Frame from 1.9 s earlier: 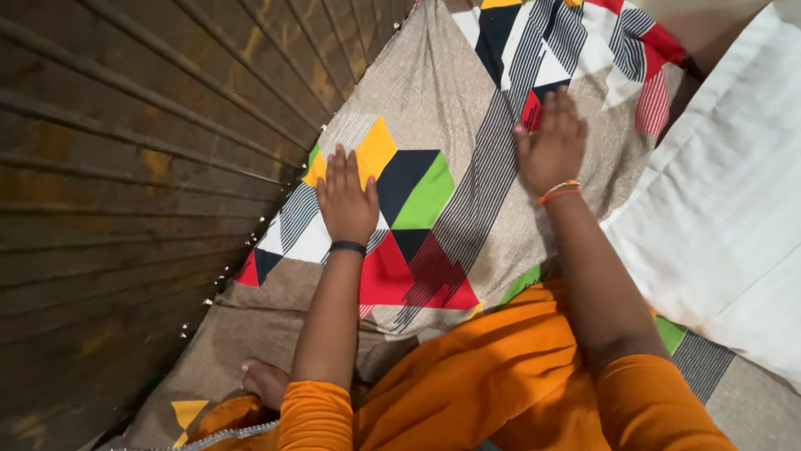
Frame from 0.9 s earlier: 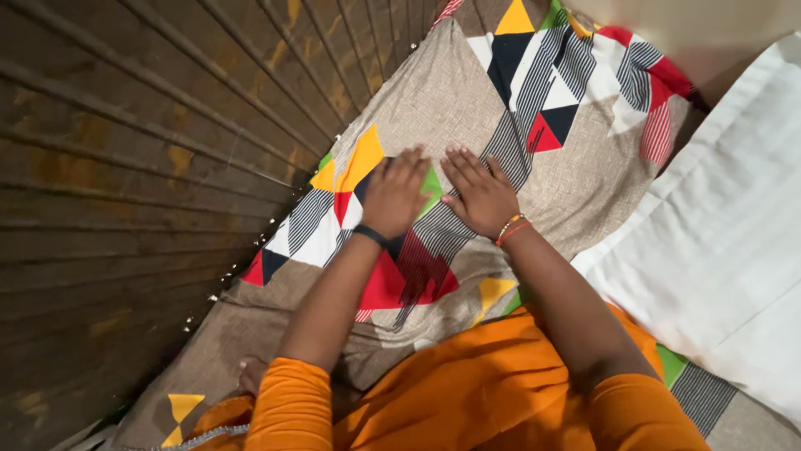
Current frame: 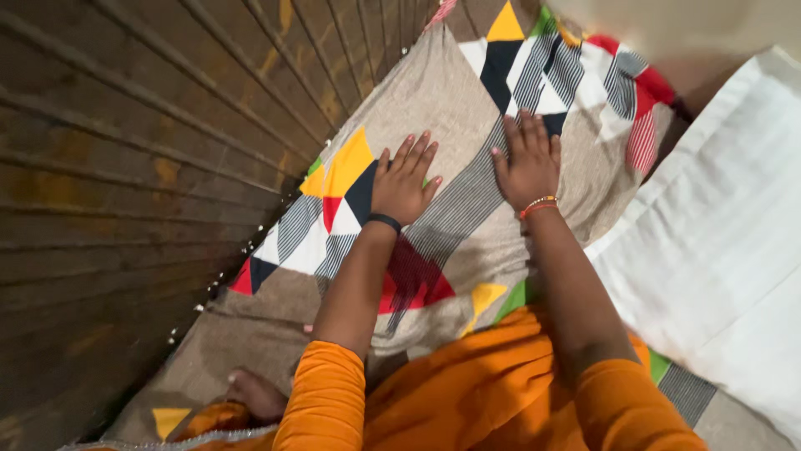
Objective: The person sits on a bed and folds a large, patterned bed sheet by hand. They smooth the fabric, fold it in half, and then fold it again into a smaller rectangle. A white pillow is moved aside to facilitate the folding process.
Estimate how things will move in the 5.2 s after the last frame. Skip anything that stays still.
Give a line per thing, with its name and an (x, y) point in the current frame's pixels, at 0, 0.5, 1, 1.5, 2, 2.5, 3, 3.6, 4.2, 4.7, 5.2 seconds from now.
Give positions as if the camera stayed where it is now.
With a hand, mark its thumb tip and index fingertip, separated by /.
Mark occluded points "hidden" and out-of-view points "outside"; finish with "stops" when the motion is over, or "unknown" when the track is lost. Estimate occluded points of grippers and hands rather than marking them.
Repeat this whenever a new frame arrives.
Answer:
patterned bed sheet: (448, 213) (456, 208) (458, 215) (455, 216) (447, 202) (451, 199) (454, 198) (450, 190) (444, 195) (440, 197) (435, 197)
left hand: (439, 181)/(434, 146) (439, 173)/(434, 136) (439, 171)/(435, 134) (440, 171)/(434, 134) (461, 117)/(451, 75) (456, 118)/(449, 76) (459, 117)/(449, 77) (457, 118)/(446, 84) (386, 145)/(374, 126) (380, 151)/(354, 129) (335, 214)/(309, 189)
right hand: (493, 152)/(509, 119) (517, 59)/(541, 24) (540, 30)/(550, 23) outside (513, 21)/outside outside (459, 13)/outside (440, 35)/(441, 28) (417, 62)/(420, 45) (382, 131)/(367, 108) (340, 215)/(322, 186)

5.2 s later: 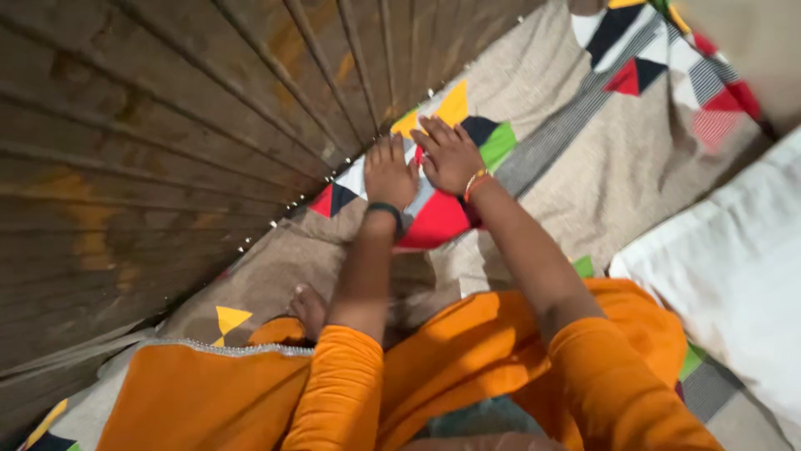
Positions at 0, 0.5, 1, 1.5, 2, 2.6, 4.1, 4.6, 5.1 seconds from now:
patterned bed sheet: (519, 163) (521, 172) (520, 198) (520, 187) (516, 189) (535, 190) (531, 187) (529, 193) (538, 191)
left hand: (415, 161)/(397, 132) (415, 213)/(399, 184) (423, 264)/(419, 258) (461, 277)/(470, 260) (502, 286)/(512, 253) (530, 276)/(540, 261) (544, 242)/(555, 220) (530, 196)/(533, 160) (535, 189)/(541, 150)
right hand: (424, 161)/(414, 130) (529, 186)/(557, 161) (444, 263)/(442, 253) (552, 214)/(560, 201) (629, 217)/(621, 192) (653, 240)/(660, 242) (639, 132)/(681, 114) (746, 130)/(745, 129) (757, 127)/(769, 125)

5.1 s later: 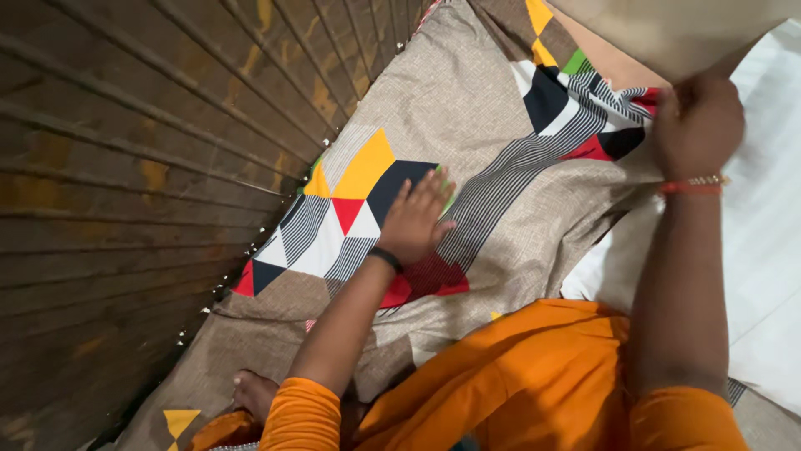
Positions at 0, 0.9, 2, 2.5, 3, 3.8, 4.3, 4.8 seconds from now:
patterned bed sheet: (469, 215) (470, 216) (466, 219) (471, 215) (469, 214) (471, 215) (460, 227) (464, 233)
left hand: (456, 221)/(452, 179) (486, 281)/(508, 247) (505, 305)/(529, 265) (463, 218)/(470, 185) (482, 31)/(485, 20) (486, 25)/outside (493, 4)/outside (494, 1)/outside
right hand: (668, 103)/(681, 98) (662, 80)/(673, 78) (461, 218)/(455, 171) (435, 176)/(435, 124) (573, 35)/(583, 20) (494, 41)/(516, 5) outside (502, 15)/(514, 3)

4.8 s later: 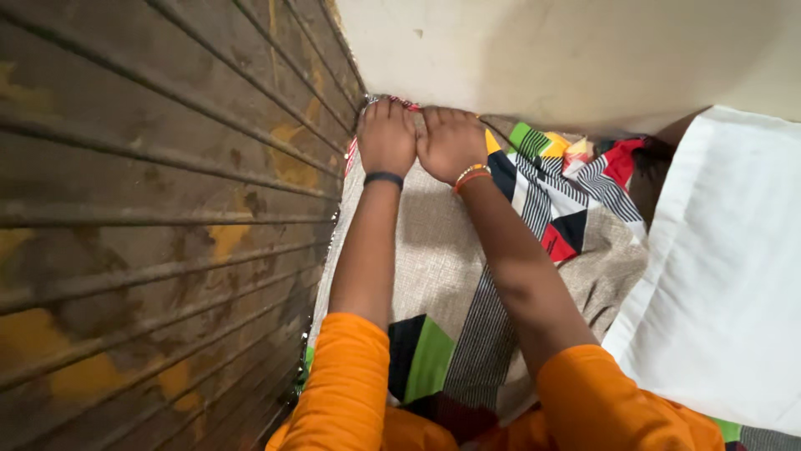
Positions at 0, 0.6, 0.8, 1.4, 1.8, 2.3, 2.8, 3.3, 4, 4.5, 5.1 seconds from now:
patterned bed sheet: (473, 363) (477, 359) (476, 365) (475, 362) (471, 359) (477, 360) (477, 353) (473, 353) (471, 351) (475, 347) (476, 337)
left hand: (407, 117)/(401, 105) (477, 215)/(476, 179) (516, 184)/(518, 145) (530, 135)/(520, 128) (528, 136)/(523, 124) (490, 156)/(475, 124) (477, 130)/(475, 118) (421, 130)/(396, 103) (398, 176)/(371, 154) (385, 163)/(366, 146) (381, 220)/(350, 206)
right hand: (422, 134)/(428, 113) (589, 136)/(601, 136) (585, 153)/(594, 135) (542, 146)/(566, 137) (535, 142)/(559, 144) (536, 157)/(544, 141) (475, 127)/(481, 127) (456, 152)/(460, 130) (381, 120)/(398, 99) (391, 192)/(392, 155) (394, 186)/(394, 149)

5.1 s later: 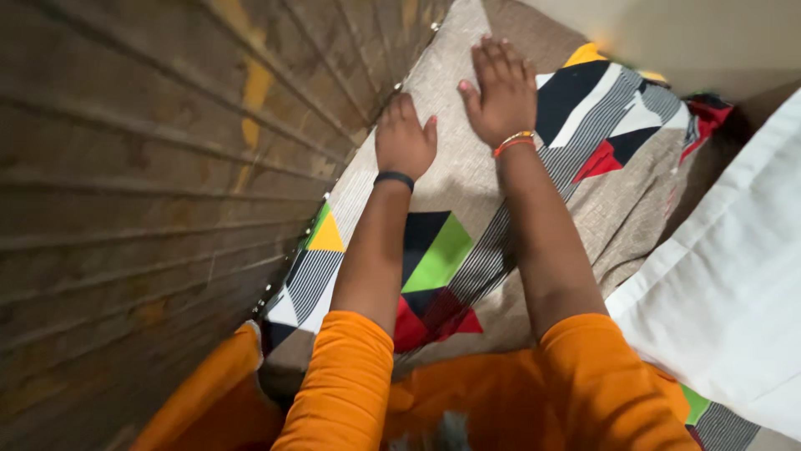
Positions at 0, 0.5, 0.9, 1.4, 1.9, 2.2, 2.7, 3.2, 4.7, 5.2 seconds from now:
left hand: (432, 121)/(407, 96) (374, 226)/(345, 202) (323, 234)/(313, 236) (308, 287)/(296, 273) (299, 278)/(301, 280) (293, 284)/(296, 280) (306, 317)/(286, 298) (373, 329)/(354, 288) (395, 308)/(364, 269) (400, 307)/(370, 266)
right hand: (463, 83)/(477, 44) (393, 191)/(385, 153) (345, 237)/(333, 209) (326, 246)/(320, 222) (291, 291)/(296, 278) (291, 288)/(297, 275) (395, 273)/(402, 235) (363, 316)/(361, 275) (363, 256)/(371, 211) (569, 187)/(623, 161)

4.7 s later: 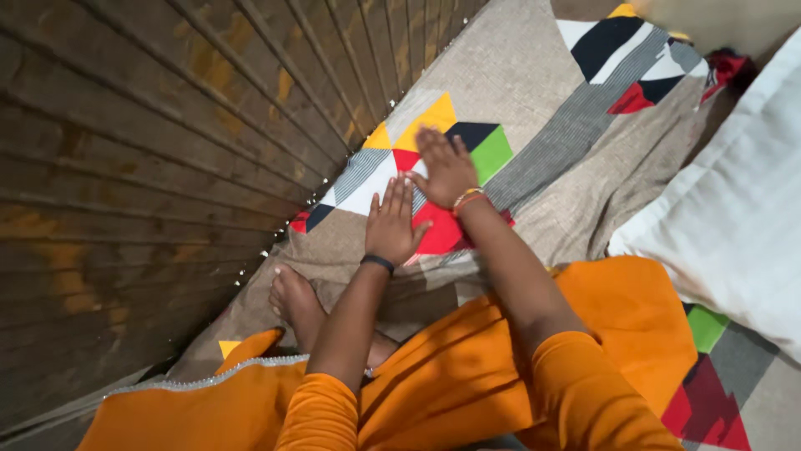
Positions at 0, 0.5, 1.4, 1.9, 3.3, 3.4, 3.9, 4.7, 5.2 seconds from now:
patterned bed sheet: (518, 175) (521, 170) (522, 175) (523, 168) (519, 186) (519, 195) (518, 191) (515, 186) (515, 186)
white pillow: (732, 213) (732, 213) (732, 213) (732, 213) (732, 213) (732, 213) (732, 213) (732, 213) outside
left hand: (429, 219)/(407, 180) (435, 216)/(413, 175) (487, 275)/(492, 234) (471, 200)/(467, 166) (535, 214)/(541, 176) (533, 235)/(540, 196) (546, 226)/(565, 189) (639, 264)/(649, 219) (752, 211)/(717, 152)
right hand: (407, 168)/(421, 127) (597, 123)/(646, 104) (574, 137)/(616, 123) (479, 169)/(498, 128) (552, 192)/(587, 167) (557, 207)/(595, 184) (548, 217)/(576, 194) (712, 226)/(784, 211) outside

